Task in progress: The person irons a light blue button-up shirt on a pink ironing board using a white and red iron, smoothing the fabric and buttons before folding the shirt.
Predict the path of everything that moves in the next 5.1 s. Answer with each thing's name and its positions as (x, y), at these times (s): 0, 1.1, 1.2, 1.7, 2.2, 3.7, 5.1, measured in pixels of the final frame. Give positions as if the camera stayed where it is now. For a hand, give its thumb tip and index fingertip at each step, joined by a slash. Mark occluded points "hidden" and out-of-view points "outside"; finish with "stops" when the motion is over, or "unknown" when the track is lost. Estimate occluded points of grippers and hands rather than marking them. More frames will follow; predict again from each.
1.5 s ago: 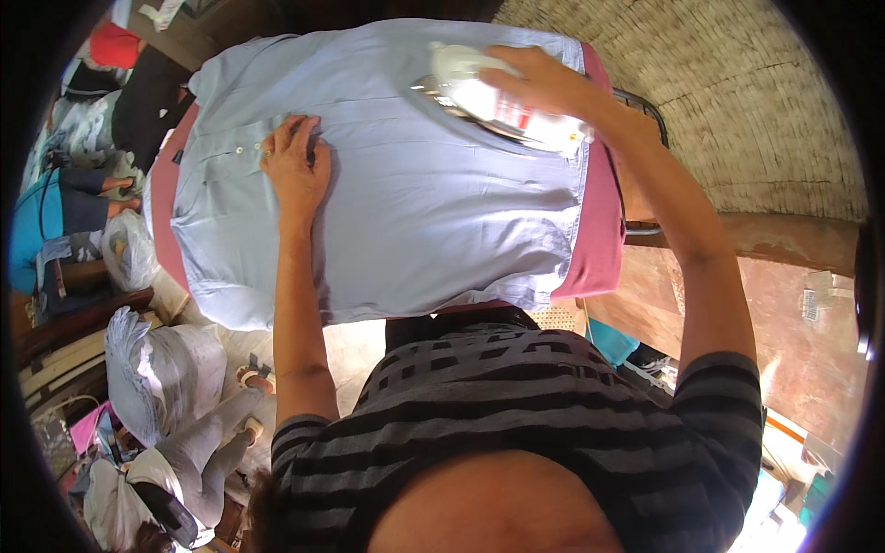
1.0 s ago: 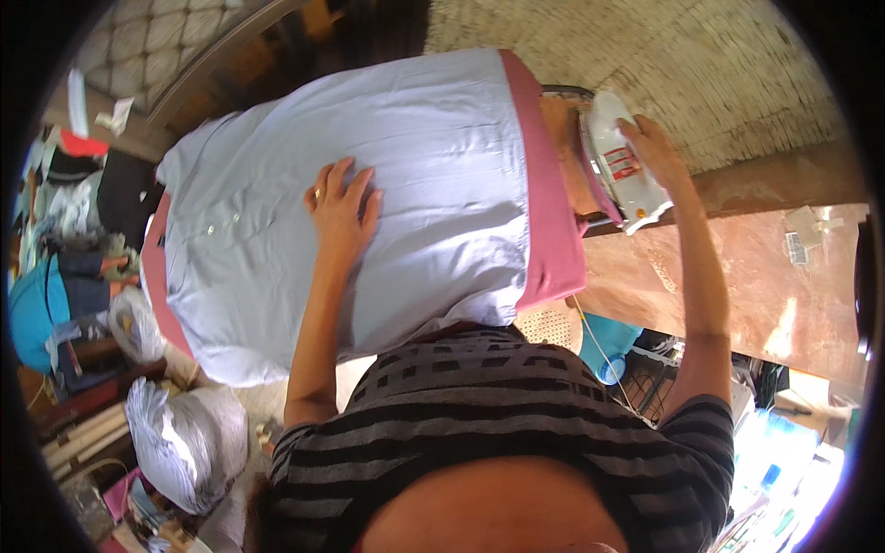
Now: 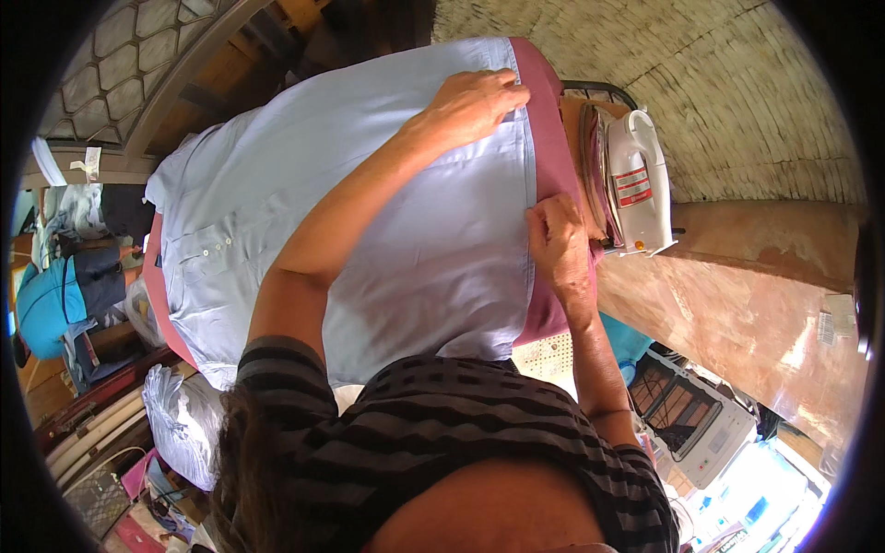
light blue button-up shirt: (353, 221) (348, 229) (353, 224) (343, 230) (363, 223) (363, 229) (349, 240)
left hand: (503, 109)/(507, 109) (505, 111)/(513, 108) (503, 105)/(511, 102) (524, 130)/(528, 131) (565, 182)/(573, 166) (187, 196)/(188, 203) (196, 308)/(187, 308)
right hand: (531, 216)/(539, 213) (519, 231)/(531, 217) (516, 236)/(530, 222) (551, 256)/(551, 252) (592, 286)/(601, 282) (243, 114)/(247, 107) (199, 210)/(185, 209)

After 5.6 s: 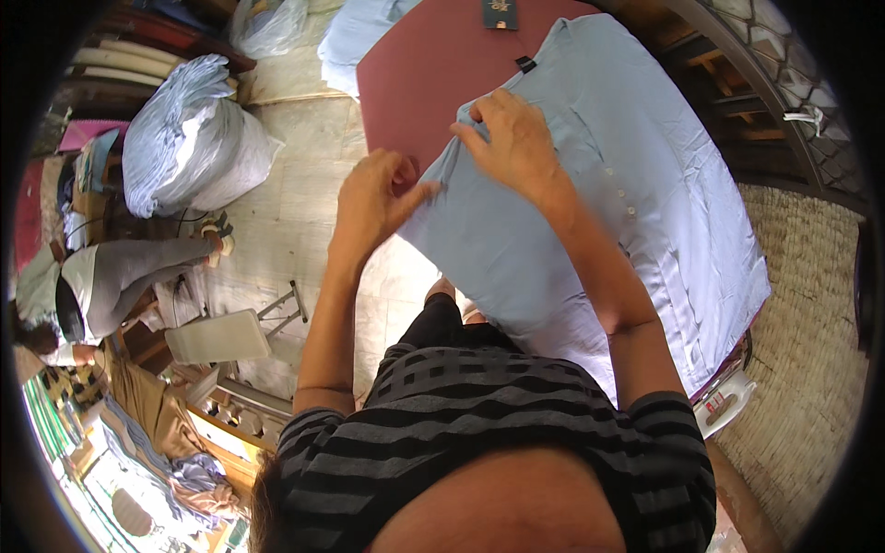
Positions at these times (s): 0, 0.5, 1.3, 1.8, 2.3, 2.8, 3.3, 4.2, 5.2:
white and red iron: (722, 401) (722, 401) (722, 401) (722, 401) (722, 401) (714, 385) (714, 408) (679, 242) (663, 187)
left hand: (435, 184)/(408, 181) (412, 187)/(405, 179) (493, 191)/(488, 143) (559, 181)/(581, 140) (555, 160)/(571, 125) (615, 249)/(645, 225) (567, 113)/(562, 86) (564, 89)/(565, 85) (556, 89)/(561, 86)
right hand: (460, 126)/(474, 118) (466, 108)/(475, 105) (552, 129)/(558, 124) (562, 104)/(556, 94) (685, 348)/(707, 339) (723, 388)/(718, 391) (731, 399)/(725, 399) (682, 236)/(703, 238) (664, 173)/(687, 164)

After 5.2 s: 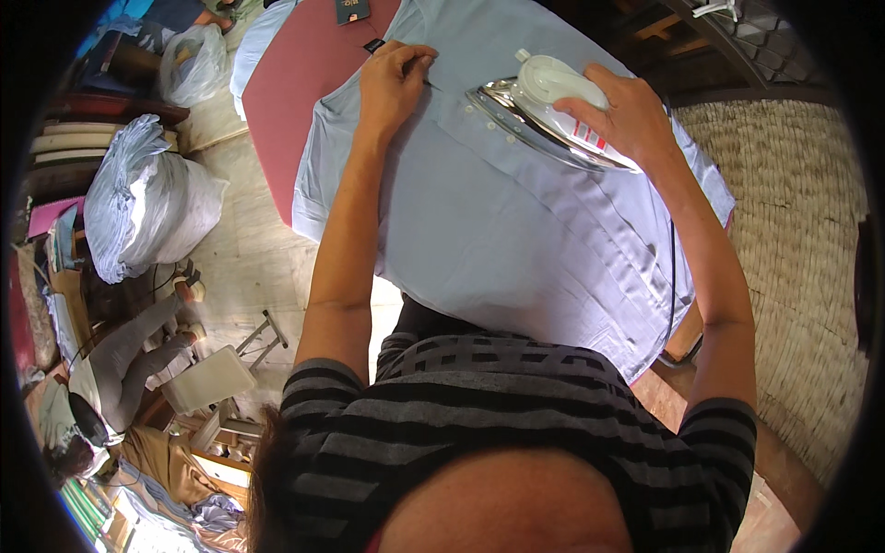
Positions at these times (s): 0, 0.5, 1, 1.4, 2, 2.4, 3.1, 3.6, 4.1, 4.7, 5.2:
white and red iron: (557, 119) (520, 82) (569, 100) (684, 302) (578, 230) (536, 198) (509, 213) (584, 291) (574, 252) (505, 217) (477, 181)
light blue button-up shirt: (505, 187) (505, 175) (520, 181) (535, 193) (531, 187) (515, 168) (511, 168) (527, 175) (527, 175) (524, 164) (520, 148)
left hand: (427, 58)/(433, 53) (419, 59)/(425, 48) (415, 81)/(395, 69) (411, 88)/(389, 87) (409, 78)/(387, 82) (413, 77)/(393, 82) (420, 77)/(402, 79) (477, 156)/(488, 136) (461, 159)/(464, 141) (418, 83)/(399, 81) (419, 80)/(400, 82)
right hand: (554, 105)/(586, 90) (507, 67)/(541, 53) (554, 71)/(576, 69) (717, 284)/(704, 283) (585, 232)/(601, 226) (542, 211)/(562, 205) (514, 210)/(536, 211) (607, 278)/(611, 281) (596, 241)/(598, 248) (515, 204)/(528, 214) (482, 160)/(500, 175)

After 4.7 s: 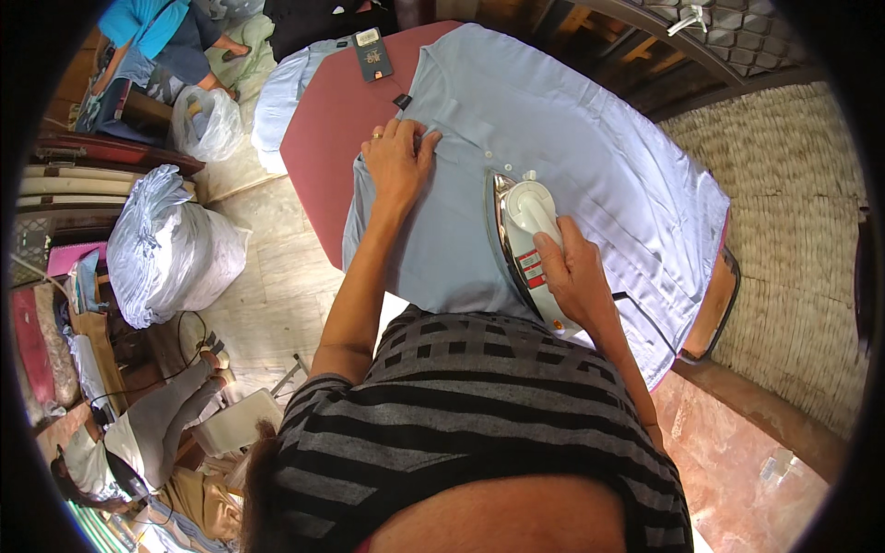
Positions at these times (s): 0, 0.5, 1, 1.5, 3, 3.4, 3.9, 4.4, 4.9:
white and red iron: (530, 249) (505, 221) (497, 218) (497, 219) (434, 201) (405, 181) (410, 226) (400, 229) (384, 211)
light blue button-up shirt: (539, 200) (535, 187) (530, 184) (527, 184) (507, 230) (498, 242) (509, 254) stops
left hand: (438, 134)/(421, 134) (439, 132)/(422, 135) (438, 130)/(420, 134) (439, 133)/(421, 136) (366, 139)/(352, 136) (356, 224)/(347, 236) (350, 224)/(346, 238) (345, 225)/(344, 239) (352, 232)/(347, 240)
right hand: (537, 237)/(548, 244) (506, 203)/(521, 213) (501, 200)/(516, 210) (505, 203)/(518, 214) (422, 176)/(443, 173) (377, 149)/(402, 141) (383, 199)/(409, 199) (365, 207)/(393, 193) (351, 189)/(376, 178)

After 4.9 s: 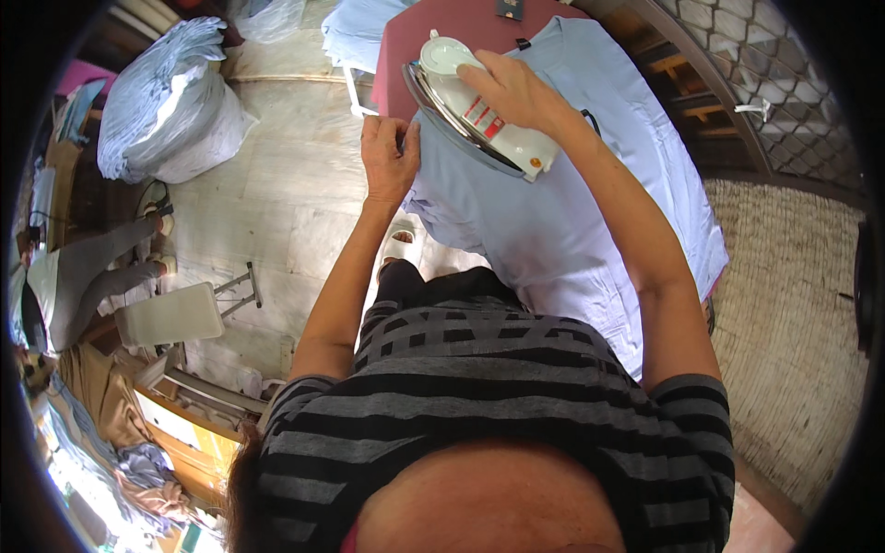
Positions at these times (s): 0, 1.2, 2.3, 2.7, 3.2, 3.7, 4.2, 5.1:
white and red iron: (477, 111) (522, 142) (503, 135) (488, 106) (646, 109) (595, 52) (632, 85) (607, 85)
light blue button-up shirt: (567, 200) (580, 176) (571, 162) (579, 170) stops
left hand: (415, 125)/(406, 131) (449, 73)/(452, 61) (437, 95)/(428, 93) (430, 92)/(424, 88) (561, 21)/(555, 15) (565, 44)/(562, 34) (601, 224)/(612, 194) (538, 102)/(537, 94)
right hand: (465, 73)/(481, 81) (523, 114)/(533, 130) (517, 119)/(523, 127) (499, 96)/(507, 102) (656, 92)/(654, 104) (594, 19)/(597, 32) (634, 52)/(631, 71) (605, 52)/(608, 67)

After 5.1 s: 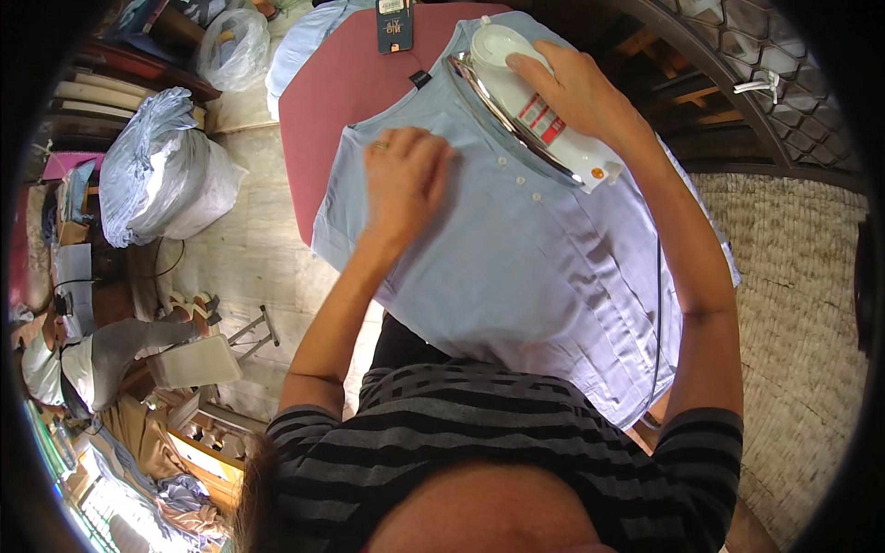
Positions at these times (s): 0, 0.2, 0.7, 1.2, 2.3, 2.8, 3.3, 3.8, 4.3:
white and red iron: (532, 106) (535, 115) (541, 104) (545, 108) (534, 113) (511, 106) (471, 108) (437, 119) (412, 126)
light blue button-up shirt: (526, 228) (526, 228) (526, 228) (511, 219) (511, 219) (502, 214) (499, 216) (489, 221) (492, 229)
left hand: (448, 155)/(445, 146) (431, 136)/(423, 127) (436, 125)/(428, 114) (428, 113)/(416, 110) (437, 105)/(430, 96) (367, 145)/(349, 139) (351, 136)/(344, 127) (349, 128)/(340, 126) (341, 167)/(330, 164)
right hand: (514, 65)/(536, 78) (518, 68)/(540, 83) (532, 74)/(553, 81) (558, 91)/(576, 89) (551, 93)/(563, 91) (525, 92)/(537, 85) (479, 92)/(488, 80) (427, 107)/(448, 96) (392, 106)/(419, 94)

